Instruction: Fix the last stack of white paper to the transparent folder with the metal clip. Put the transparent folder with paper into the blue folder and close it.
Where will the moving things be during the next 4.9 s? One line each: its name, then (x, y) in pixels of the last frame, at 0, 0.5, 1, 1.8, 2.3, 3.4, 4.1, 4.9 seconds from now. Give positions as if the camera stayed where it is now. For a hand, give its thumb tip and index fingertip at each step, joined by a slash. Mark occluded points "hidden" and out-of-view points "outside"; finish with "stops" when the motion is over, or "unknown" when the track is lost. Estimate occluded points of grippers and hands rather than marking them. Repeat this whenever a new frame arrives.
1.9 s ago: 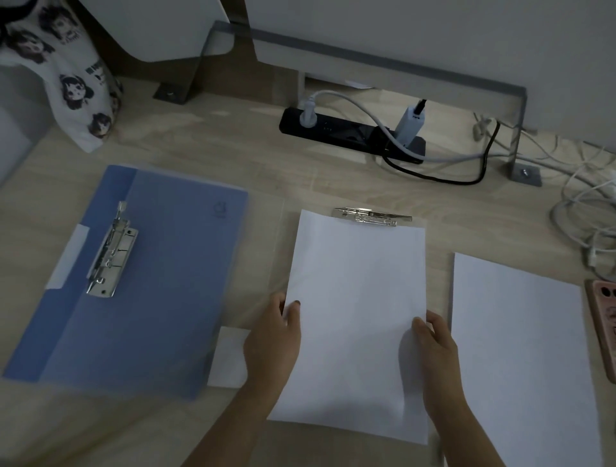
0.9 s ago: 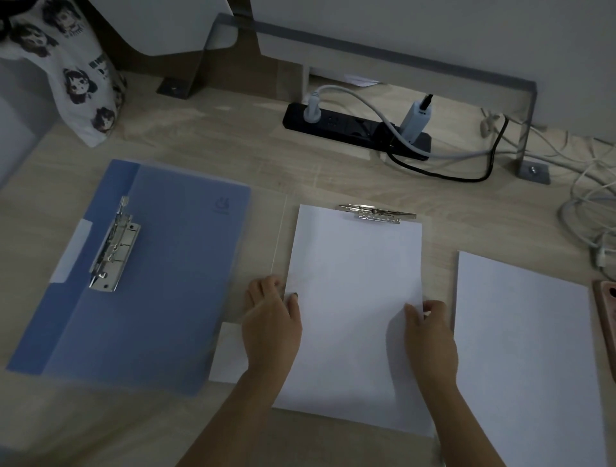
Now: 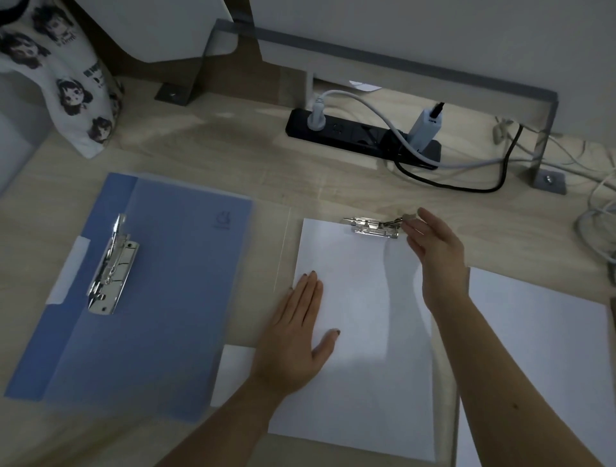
white paper stack: (549, 371) (549, 371) (549, 371) (549, 371) (546, 405) (449, 326) (192, 289) (187, 293)
left hand: (334, 326)/(317, 281) (333, 325)/(316, 282) (334, 326)/(317, 284) (368, 332)/(353, 291) (508, 400)/(476, 346) (362, 276)/(361, 263) (67, 277)/(84, 260) (104, 237)/(126, 235)
right hand: (416, 237)/(415, 212) (370, 231)/(364, 202) (346, 236)/(345, 211) (515, 354)/(547, 326) (610, 416)/(609, 420) (538, 324)/(512, 298) (243, 309)/(252, 284) (234, 321)/(246, 297)

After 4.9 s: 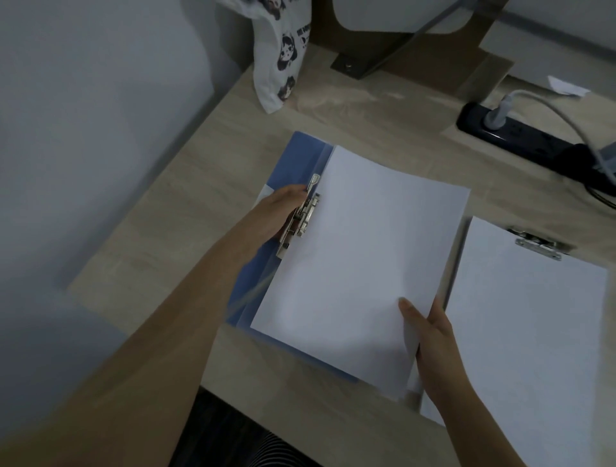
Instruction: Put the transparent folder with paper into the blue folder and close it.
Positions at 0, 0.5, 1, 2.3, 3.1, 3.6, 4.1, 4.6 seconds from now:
white paper stack: (364, 262) (364, 264) (363, 266) (362, 275) (580, 369) (550, 357) (540, 340) (540, 340)
transparent folder with metal clips: (438, 300) (438, 300) (438, 300) (438, 303) (549, 357) (535, 352) (540, 340) (540, 340)
blue folder: (289, 173) (289, 173) (289, 173) (289, 173) (289, 173) (289, 173) (360, 251) (341, 250)
left hand: (306, 191)/(317, 193) (290, 216)/(301, 218) (293, 225)/(294, 241) (292, 244)/(303, 242) (488, 345)/(455, 300) (450, 317)/(438, 284) (273, 231)/(243, 204) (272, 208)/(261, 244)
right hand: (402, 300)/(406, 280) (401, 300)/(406, 281) (401, 303)/(406, 284) (387, 303)/(413, 274) outside (593, 392)/outside (411, 290)/(398, 284) (392, 267)/(389, 267)

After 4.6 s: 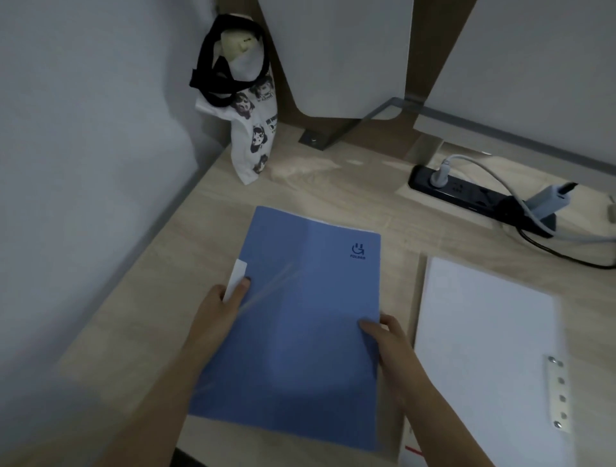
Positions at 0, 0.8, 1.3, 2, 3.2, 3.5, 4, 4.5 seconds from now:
transparent folder with metal clips: (489, 371) (489, 371) (427, 333) outside hidden hidden hidden hidden
blue folder: (296, 323) (579, 427) (563, 424) outside (342, 265) (304, 222) (307, 199) (310, 183)
left hand: (248, 274)/(241, 305) (452, 344)/(431, 345) (471, 349)/(439, 344) (533, 390)/(483, 331) (292, 228)/(276, 223) (270, 199)/(260, 209) (274, 182)/(261, 184) (267, 273)/(252, 196)
right hand: (358, 320)/(357, 318) (578, 409)/(567, 399) (565, 401)/(556, 404) outside (381, 277)/(378, 264) (344, 233)/(343, 233) (342, 215)/(360, 244) (320, 287)/(368, 234)

